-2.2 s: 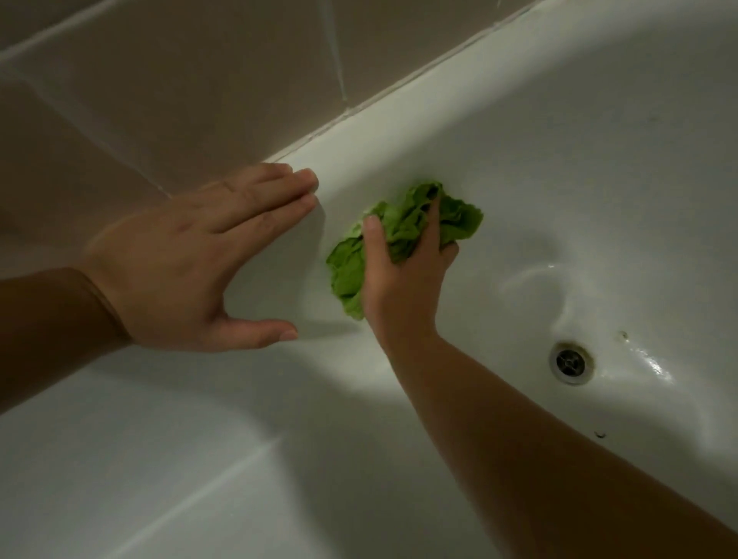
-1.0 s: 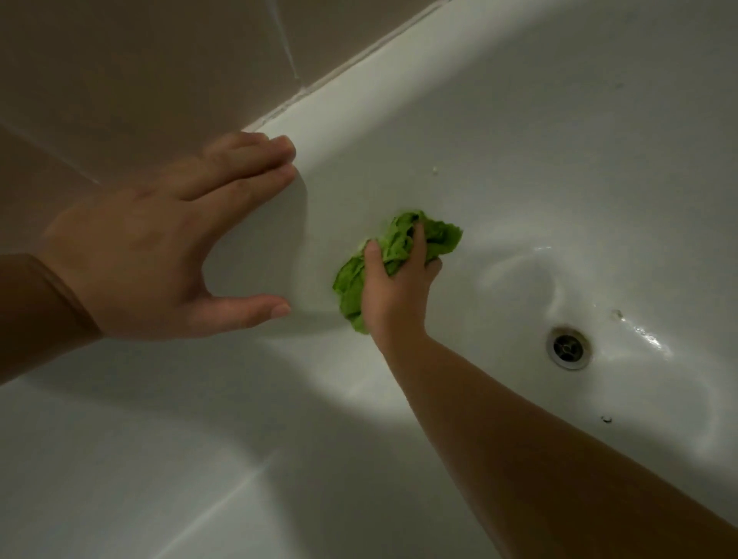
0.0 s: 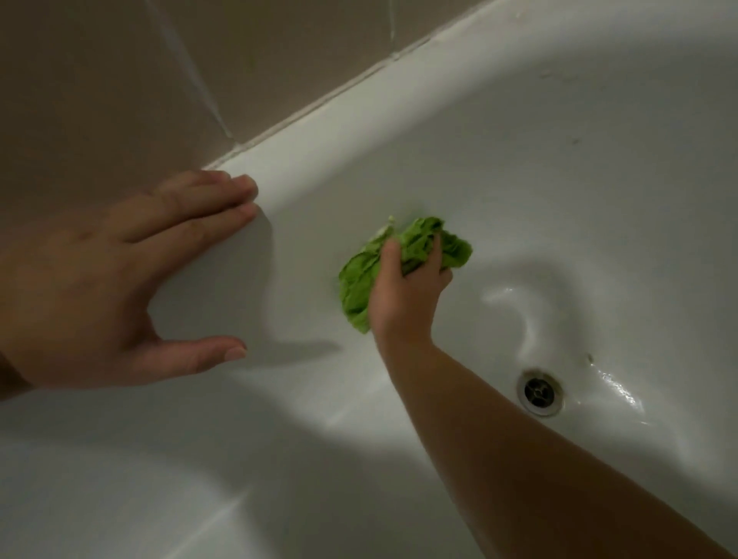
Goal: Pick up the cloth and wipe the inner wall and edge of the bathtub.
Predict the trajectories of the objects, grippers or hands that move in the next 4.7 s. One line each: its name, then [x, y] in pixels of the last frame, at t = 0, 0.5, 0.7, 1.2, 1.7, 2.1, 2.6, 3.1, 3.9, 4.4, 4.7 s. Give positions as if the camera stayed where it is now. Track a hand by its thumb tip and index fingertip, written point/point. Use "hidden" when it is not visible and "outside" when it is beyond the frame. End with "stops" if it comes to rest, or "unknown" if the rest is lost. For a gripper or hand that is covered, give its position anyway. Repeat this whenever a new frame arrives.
green cleaning cloth: [400, 259] [380, 253] [443, 177] [499, 134] [529, 128] [579, 96] [564, 130] [525, 128] [655, 314] hidden hidden
left hand: [249, 343]/[252, 201] [260, 325]/[261, 191] [277, 304]/[276, 176] [340, 251]/[339, 135] [402, 206]/[404, 95] [429, 164]/[432, 78] [437, 143]/[441, 69] [458, 134]/[456, 54] [606, 317]/[525, 237] unknown
right hand: [393, 241]/[437, 227] [358, 239]/[408, 214] [422, 163]/[475, 136] [483, 115]/[539, 96] [515, 103]/[578, 99] [553, 71]/[641, 66] [564, 93]/[630, 121] [510, 98]/[589, 115] [621, 314]/[713, 189] unknown

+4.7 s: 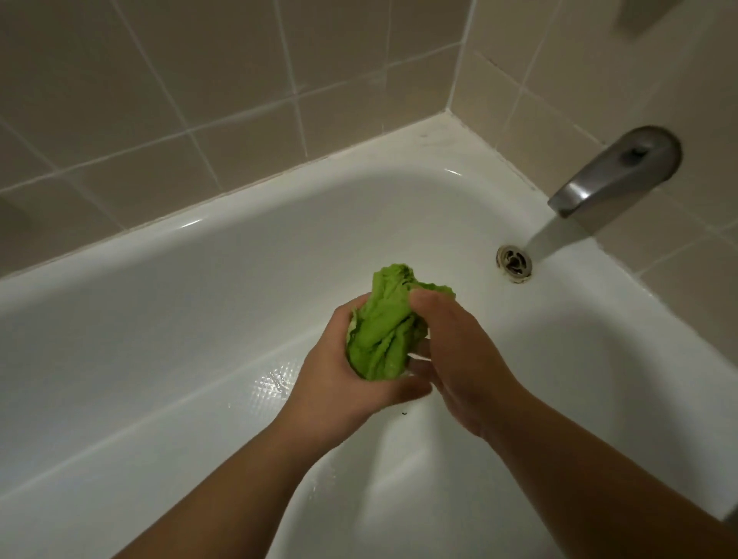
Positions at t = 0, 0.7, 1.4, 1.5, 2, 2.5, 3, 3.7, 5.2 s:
green cleaning cloth: [390, 319] [410, 270] [417, 253] [415, 258] [409, 218] [434, 194] [456, 222] [440, 233] [441, 219]
left hand: [424, 385]/[391, 308] [405, 280]/[374, 229] [447, 291]/[416, 232] [440, 289]/[413, 235] [435, 228]/[401, 204] [457, 183]/[410, 187] [477, 211]/[438, 205] [457, 223]/[415, 226] [450, 211]/[408, 209]
right hand: [405, 295]/[395, 286] [419, 269]/[419, 248] [431, 244]/[431, 237] [446, 232]/[441, 230] [474, 198]/[471, 183] [478, 186]/[467, 169] [487, 197]/[476, 171] [483, 193]/[472, 165] [470, 185]/[462, 157]

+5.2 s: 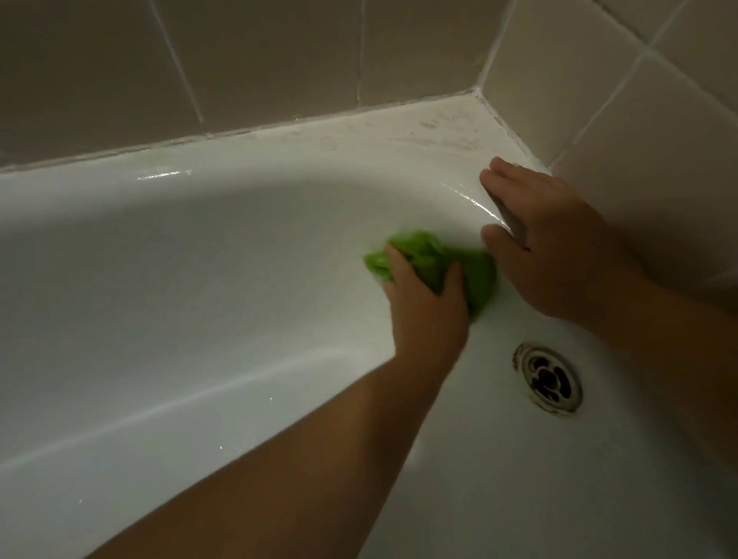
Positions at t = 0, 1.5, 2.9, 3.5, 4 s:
green cleaning cloth: [434, 269] [401, 308] [405, 284] [423, 326] [409, 334]
left hand: [451, 260]/[386, 240] [417, 300]/[368, 284] [414, 275]/[375, 270] [446, 324]/[398, 299] [424, 334]/[396, 313]
right hand: [493, 226]/[488, 173] [473, 241]/[483, 165] [465, 257]/[471, 158] [463, 252]/[472, 154] [461, 249]/[470, 152]

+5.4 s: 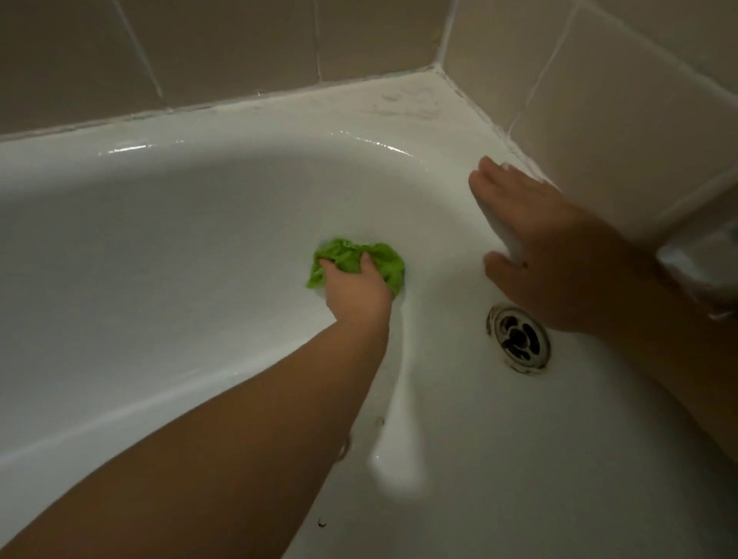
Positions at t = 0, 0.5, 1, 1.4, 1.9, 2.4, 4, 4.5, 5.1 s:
green cleaning cloth: [357, 263] [428, 281] [436, 244] [457, 236] [438, 307] [479, 371] [404, 422] [426, 408] [491, 452]
left hand: [367, 252]/[324, 253] [445, 272]/[400, 246] [458, 254]/[413, 205] [478, 252]/[438, 200] [463, 302]/[421, 268] [495, 382]/[471, 327] [407, 431]/[394, 390] [441, 410]/[412, 373] [511, 437]/[487, 411]
right hand: [499, 253]/[480, 172] [509, 261]/[503, 191] [514, 254]/[500, 184] [531, 235]/[509, 194] [530, 276]/[524, 208] [544, 297]/[533, 228] [549, 313]/[530, 234] [561, 312]/[537, 230] [589, 342]/[562, 267]

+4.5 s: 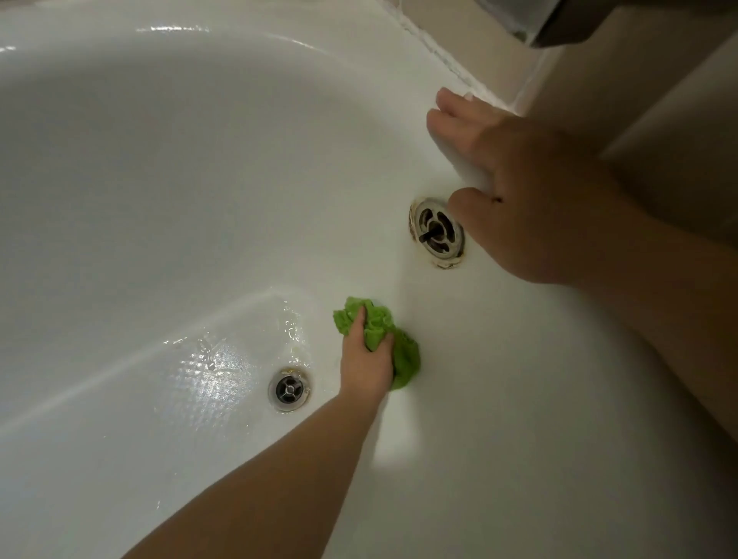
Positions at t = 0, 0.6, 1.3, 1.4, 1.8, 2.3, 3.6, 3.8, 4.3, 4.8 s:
green cleaning cloth: [378, 338] [433, 356] [466, 239] [469, 252] [497, 311] [551, 446] [531, 460] [465, 451] [456, 451] [415, 468]
left hand: [393, 336]/[362, 307] [447, 336]/[428, 321] [499, 221]/[432, 183] [508, 233]/[436, 196] [528, 298]/[497, 265] [592, 429]/[579, 391] [558, 476]/[533, 397] [483, 447]/[470, 406] [469, 453]/[442, 408] [424, 470]/[417, 434]
right hand: [460, 180]/[432, 102] [492, 207]/[460, 137] [595, 297]/[575, 219] [589, 307]/[572, 224] [620, 305]/[577, 234] [733, 457]/[671, 325] [619, 413]/[668, 281] [613, 395]/[656, 267] [596, 369]/[608, 246] [591, 367]/[590, 235]

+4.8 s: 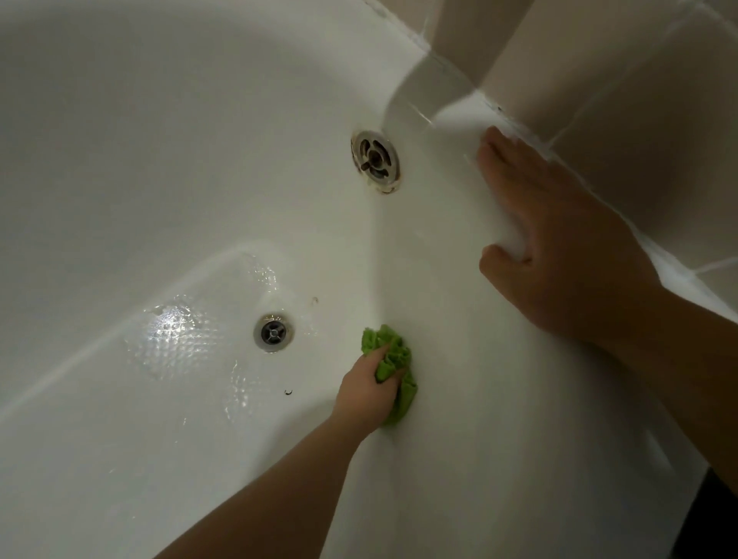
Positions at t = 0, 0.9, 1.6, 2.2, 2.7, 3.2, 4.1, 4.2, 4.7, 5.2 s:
green cleaning cloth: [391, 369] [465, 408] hidden hidden hidden hidden hidden hidden hidden hidden
left hand: [398, 367]/[389, 344] [488, 393]/[475, 364] unknown
right hand: [496, 242]/[489, 140] [529, 272]/[521, 189] unknown

